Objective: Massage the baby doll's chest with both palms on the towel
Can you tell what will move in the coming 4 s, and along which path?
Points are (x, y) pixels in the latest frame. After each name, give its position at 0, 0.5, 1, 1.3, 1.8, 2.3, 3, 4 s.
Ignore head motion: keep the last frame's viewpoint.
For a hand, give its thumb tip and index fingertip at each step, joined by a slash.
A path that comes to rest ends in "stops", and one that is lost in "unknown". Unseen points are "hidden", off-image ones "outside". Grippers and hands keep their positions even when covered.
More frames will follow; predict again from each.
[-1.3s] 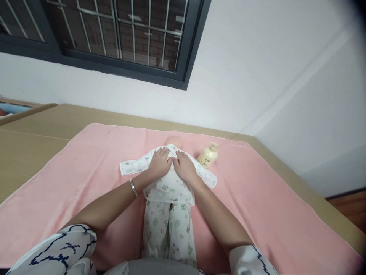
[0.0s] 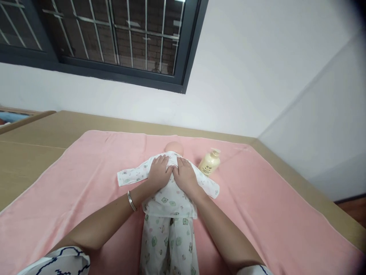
right hand: (175, 165)/(177, 157) (175, 165)/(177, 156) (175, 165)/(177, 157) (175, 165)/(177, 156) (175, 164)/(177, 157) (175, 165)/(177, 157) (173, 169)/(178, 159) (173, 173)/(177, 163)

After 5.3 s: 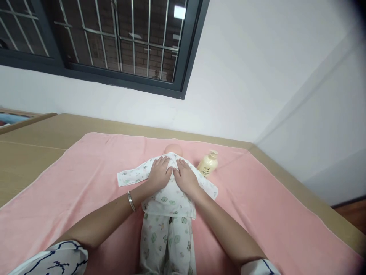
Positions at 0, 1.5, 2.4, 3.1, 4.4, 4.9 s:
left hand: (170, 166)/(170, 158) (172, 171)/(174, 163) (167, 166)/(168, 159) (166, 165)/(168, 159) (195, 151)/(204, 149) (182, 169)/(192, 165)
right hand: (174, 168)/(175, 160) (177, 164)/(177, 162) (176, 166)/(178, 156) (174, 165)/(174, 155) (195, 157)/(198, 146) (184, 169)/(190, 149)

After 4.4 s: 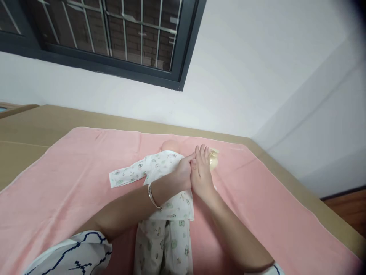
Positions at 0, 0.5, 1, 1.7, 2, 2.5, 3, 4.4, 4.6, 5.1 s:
left hand: (194, 150)/(205, 147) (180, 175)/(192, 168) (171, 183)/(193, 180) (161, 160)/(167, 156) (161, 163)/(165, 158) (161, 165)/(165, 159) (165, 163)/(168, 157) (168, 170)/(171, 161) (168, 172)/(172, 162) (167, 170)/(169, 160)
right hand: (195, 159)/(198, 145) (183, 175)/(190, 151) (161, 207)/(180, 166) (167, 170)/(160, 161) (167, 173)/(167, 161) (166, 173)/(168, 159) (168, 174)/(171, 163) (173, 166)/(173, 159) (174, 165)/(175, 156) (172, 170)/(171, 161)

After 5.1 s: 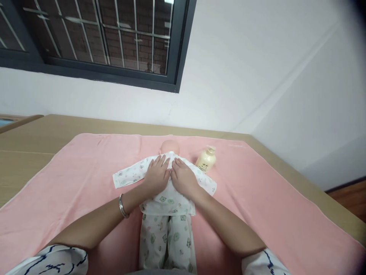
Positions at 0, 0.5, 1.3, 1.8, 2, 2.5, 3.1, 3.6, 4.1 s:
left hand: (168, 169)/(169, 159) (166, 164)/(169, 157) (165, 166)/(167, 157) (163, 165)/(163, 155) (163, 165)/(163, 156) (163, 166)/(164, 157) (192, 167)/(196, 161) (188, 137)/(203, 140) (187, 173)/(186, 160)
right hand: (172, 168)/(172, 160) (171, 168)/(170, 159) (172, 165)/(173, 156) (173, 164)/(169, 155) (171, 164)/(169, 153) (167, 168)/(167, 157) (205, 149)/(204, 140) (203, 148)/(204, 144) (182, 155)/(180, 145)

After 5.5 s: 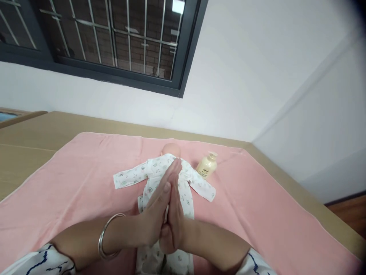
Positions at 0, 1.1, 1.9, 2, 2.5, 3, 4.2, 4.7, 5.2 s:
left hand: (170, 189)/(167, 158) (162, 163)/(163, 155) (164, 170)/(166, 160) (165, 168)/(166, 159) (167, 172)/(169, 162) stops
right hand: (147, 232)/(173, 194) (164, 178)/(159, 166) (174, 165)/(179, 158) (173, 170)/(177, 161) (173, 167)/(176, 158) stops

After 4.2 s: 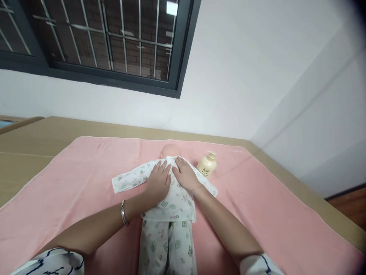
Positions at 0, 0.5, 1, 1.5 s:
left hand: (168, 175)/(172, 165) (167, 173)/(171, 163) (167, 174)/(170, 164) (165, 172)/(164, 162)

